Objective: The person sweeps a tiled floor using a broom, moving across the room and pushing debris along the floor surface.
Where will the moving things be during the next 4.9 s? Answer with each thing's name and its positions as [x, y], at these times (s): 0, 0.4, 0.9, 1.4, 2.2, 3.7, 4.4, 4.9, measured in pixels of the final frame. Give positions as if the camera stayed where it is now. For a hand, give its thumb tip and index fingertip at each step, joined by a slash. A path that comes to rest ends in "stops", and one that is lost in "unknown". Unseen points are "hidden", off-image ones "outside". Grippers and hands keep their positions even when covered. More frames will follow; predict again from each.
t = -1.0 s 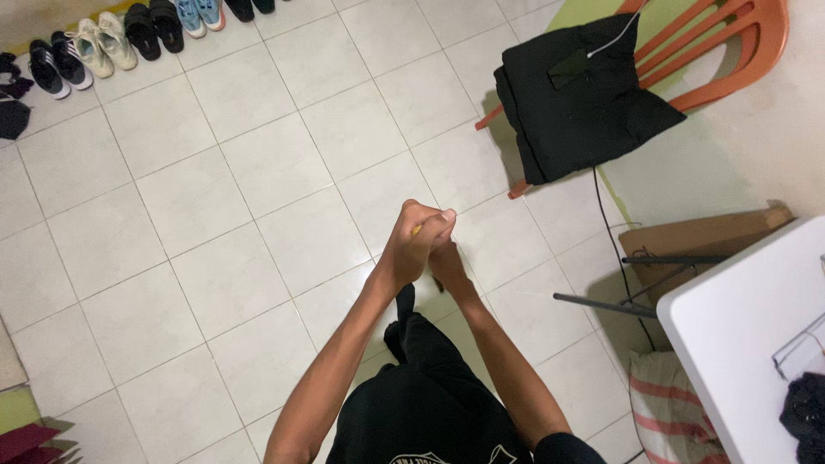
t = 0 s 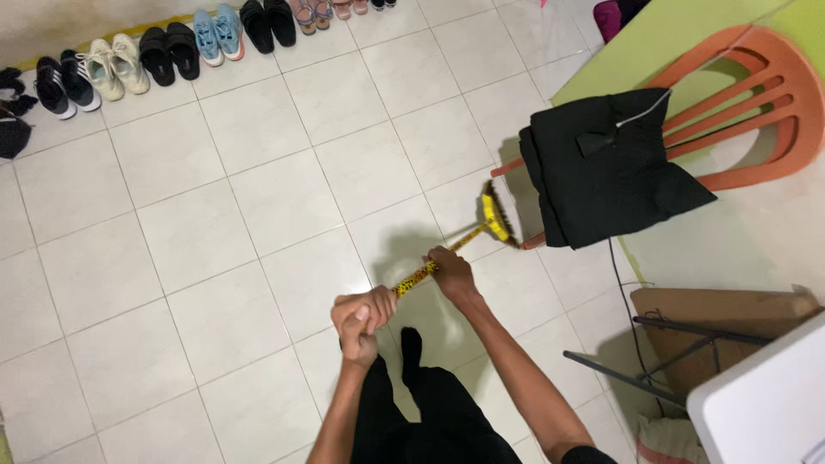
yellow broom with patterned handle: [445, 254] [476, 219] [524, 226] [533, 214] [507, 214] [456, 207] [475, 205] [429, 218]
left hand: [366, 306]/[374, 328] [404, 280]/[409, 294] [487, 246]/[488, 258] [502, 235]/[501, 245] [479, 242]/[479, 261] [468, 155]/[454, 201] [456, 183]/[460, 217] [423, 184]/[431, 230]
right hand: [427, 260]/[433, 264] [459, 239]/[463, 242] [519, 229]/[522, 233] [527, 223]/[525, 221] [482, 237]/[479, 235] [437, 213]/[443, 196] [467, 211]/[463, 208] [414, 229]/[415, 228]

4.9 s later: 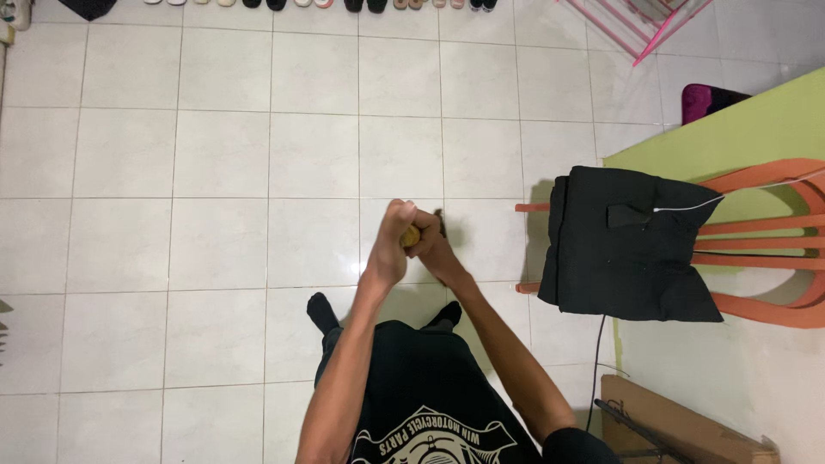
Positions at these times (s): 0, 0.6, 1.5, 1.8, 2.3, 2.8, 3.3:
yellow broom with patterned handle: [415, 235] [422, 254] [417, 259] [415, 261] [379, 215] [377, 233] [414, 275]
left hand: [408, 204]/[405, 250] [419, 197]/[400, 235] [458, 231]/[418, 248] [430, 220]/[395, 244] [407, 253]/[387, 246] [329, 232]/[315, 242] [382, 239]/[365, 255]
right hand: [402, 238]/[403, 237] [408, 247]/[410, 251] [425, 225]/[431, 232] [411, 240]/[415, 241] [387, 232]/[393, 227] [386, 220]/[385, 218] [414, 266]/[416, 259]

